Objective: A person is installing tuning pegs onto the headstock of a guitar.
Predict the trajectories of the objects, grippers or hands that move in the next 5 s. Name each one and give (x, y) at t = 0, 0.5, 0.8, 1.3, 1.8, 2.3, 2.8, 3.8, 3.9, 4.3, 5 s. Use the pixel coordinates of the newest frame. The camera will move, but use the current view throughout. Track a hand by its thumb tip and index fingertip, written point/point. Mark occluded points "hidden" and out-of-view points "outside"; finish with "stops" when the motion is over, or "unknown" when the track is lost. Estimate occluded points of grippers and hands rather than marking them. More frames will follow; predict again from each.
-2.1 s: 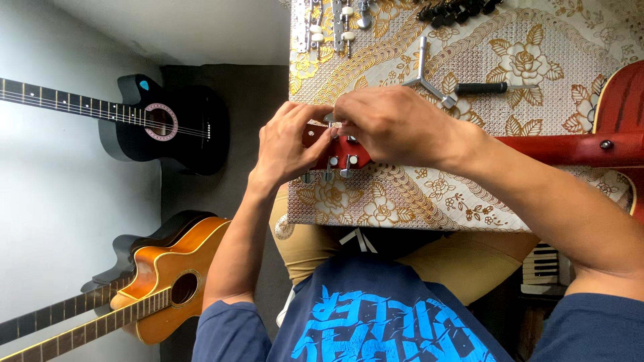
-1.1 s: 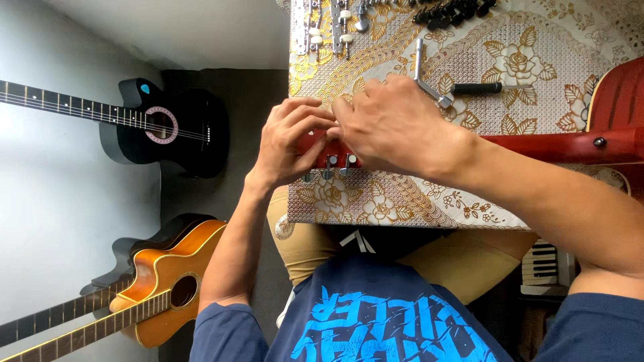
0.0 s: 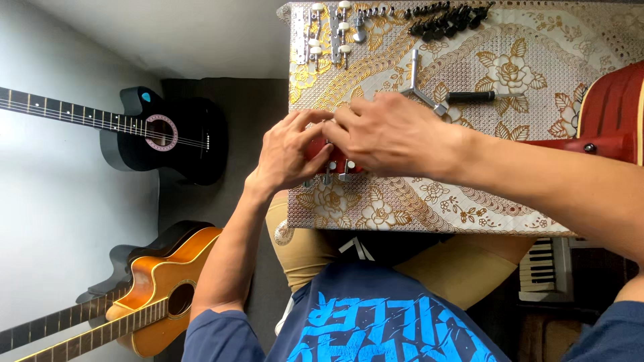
left hand: (330, 146)/(326, 140) (331, 142)/(324, 125) (334, 141)/(326, 131) (332, 144)/(323, 140) stops
right hand: (346, 138)/(350, 133) (350, 137)/(352, 137) (366, 135)/(367, 134) (350, 155)/(351, 154) (361, 156)/(332, 148) (360, 151)/(356, 148) (363, 137)/(342, 134) (357, 148)/(353, 146) (354, 152)/(349, 148) (362, 147)/(359, 139) (363, 152)/(357, 139)

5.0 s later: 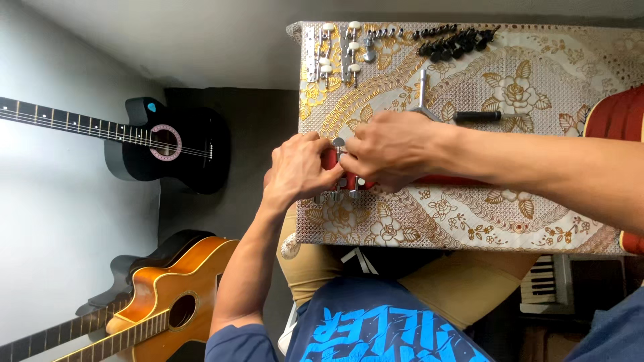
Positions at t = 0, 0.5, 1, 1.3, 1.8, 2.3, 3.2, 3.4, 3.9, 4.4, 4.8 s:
small red-handled screwdriver: hidden hidden hidden hidden (417, 155) (448, 181) (466, 160) (474, 165) (503, 174) (458, 145) (432, 150)
chrome tuning peg: (369, 51) (369, 51) (369, 51) (369, 51) (369, 51) (369, 51) (369, 51) (369, 51) (367, 54) (396, 131) (384, 163)
left hand: (346, 165)/(331, 159) (344, 162)/(332, 159) (347, 162)/(331, 162) (345, 163)/(330, 159) (343, 152)/(334, 145) (335, 138)/(329, 144) (361, 60)/(360, 54) (364, 47)/(364, 29) (366, 45)/(367, 43) (380, 130)/(383, 116) (374, 176)/(374, 162)
right hand: (374, 169)/(367, 156) (370, 170)/(366, 162) (370, 164)/(362, 158) (359, 155)/(356, 153) (415, 154)/(422, 157) (437, 180)/(440, 177) (472, 168)/(465, 160) (484, 178)/(474, 165) (509, 189)/(497, 175) (432, 152)/(426, 127) (394, 160)/(390, 148)

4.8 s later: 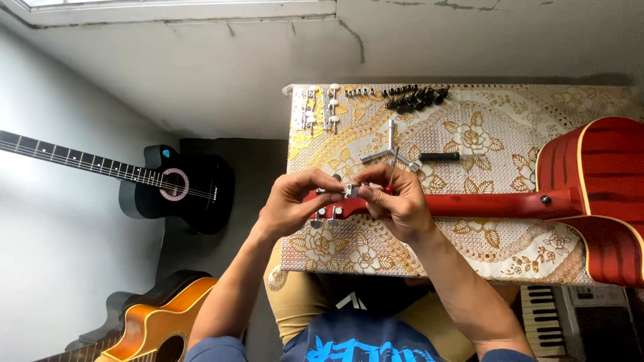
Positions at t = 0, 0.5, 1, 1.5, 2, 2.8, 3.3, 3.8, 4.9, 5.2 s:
small red-handled screwdriver: (390, 179) (324, 148) (302, 154) (295, 162) (290, 165) (361, 154) (398, 89) (380, 69) (354, 82) (366, 69)
chrome tuning peg: (349, 189) (313, 176) (303, 182) stops
left hand: (340, 199)/(339, 187) (280, 174)/(277, 162) (287, 183)/(289, 171) (300, 186)/(291, 169) (303, 189)/(291, 174) (298, 191)/(282, 175) (270, 194)/(283, 182) (246, 212)/(273, 192) (257, 207)/(275, 193) (258, 206)/(275, 192)
right hand: (360, 188)/(357, 178) (311, 170)/(306, 161) (298, 174)/(290, 172) (295, 177)/(290, 175) (293, 178)/(285, 176) (347, 160)/(345, 159) (392, 94)/(388, 93) (380, 77)/(375, 74) (368, 86)/(351, 92) (387, 74)/(366, 81)

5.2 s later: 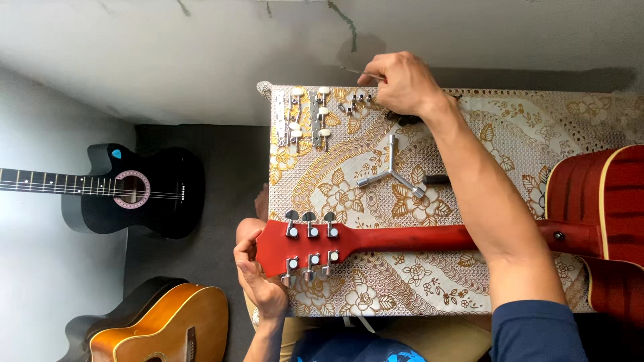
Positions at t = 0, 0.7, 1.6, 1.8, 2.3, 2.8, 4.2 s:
small red-handled screwdriver: (366, 74) (369, 82) (398, 135) (435, 121) (468, 124) (455, 119) (297, 132)
left hand: (239, 264)/(258, 234) (239, 263)/(257, 235) (248, 258)/(262, 235) (251, 256)/(262, 235) (267, 248)/(262, 231) stops
right hand: (393, 83)/(365, 88) (394, 91)/(365, 87) (420, 139)/(397, 143) (456, 127)/(423, 125) (475, 130)/(442, 122) (449, 122)/(433, 114) (307, 134)/(317, 138)

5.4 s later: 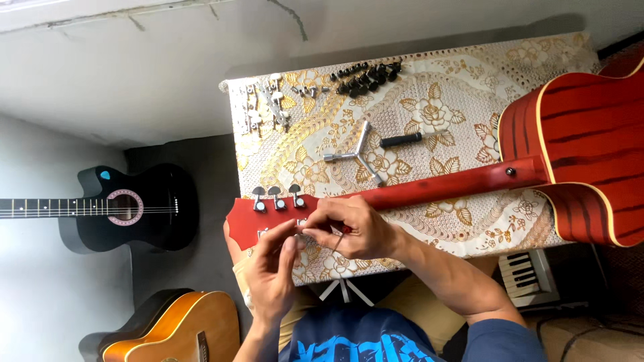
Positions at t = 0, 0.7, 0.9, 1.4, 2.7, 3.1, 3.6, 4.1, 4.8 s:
small red-handled screwdriver: (340, 237) (362, 250) (364, 239) (346, 251) (330, 248) (322, 256) (327, 256) (331, 257) (337, 229)
tiny screw: (300, 232) (327, 250) (317, 244) (322, 245) (309, 246) (312, 255) (304, 271) (319, 254) (319, 227)
left hand: (292, 242)/(293, 223) (321, 247)/(324, 250) (310, 244)/(312, 244) (317, 244)/(320, 246) (300, 248)/(303, 246) (309, 256)/(310, 255) (300, 266)/(304, 267) (289, 258)/(286, 256) (264, 200)/(267, 182)
right hand: (308, 234)/(305, 227) (332, 254)/(332, 249) (346, 247)/(335, 227) (326, 244)/(323, 237) (342, 250)/(320, 248) (343, 254)/(312, 253) (336, 272)/(306, 271) (343, 265)/(324, 255) (345, 232)/(319, 224)

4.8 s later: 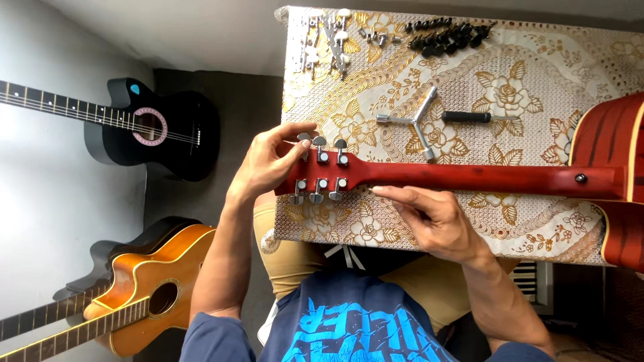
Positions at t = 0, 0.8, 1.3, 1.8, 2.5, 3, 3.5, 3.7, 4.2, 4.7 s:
small red-handled screwdriver: (387, 195) (321, 150) (305, 149) (298, 147) (295, 147) hidden hidden hidden hidden hidden
tiny screw: (368, 189) (309, 158) (301, 161) hidden hidden hidden (318, 152) (323, 153) (323, 155) (316, 160)
left hand: (308, 148)/(315, 129) (305, 146)/(307, 128) (304, 146)/(307, 129) (305, 146)/(307, 127) (304, 145)/(308, 127) (301, 140)/(307, 132) (315, 159)/(313, 152) (316, 159)/(317, 154) (320, 161)/(317, 156) (312, 161)/(313, 157)
right hand: (395, 201)/(370, 185) (342, 155)/(322, 162) (328, 152)/(313, 159) (317, 152)/(329, 165) (311, 154)/(333, 167) (329, 144)/(323, 157) (349, 156)/(323, 153) (353, 160)/(328, 151) (356, 164)/(326, 155) (355, 164)/(313, 159)

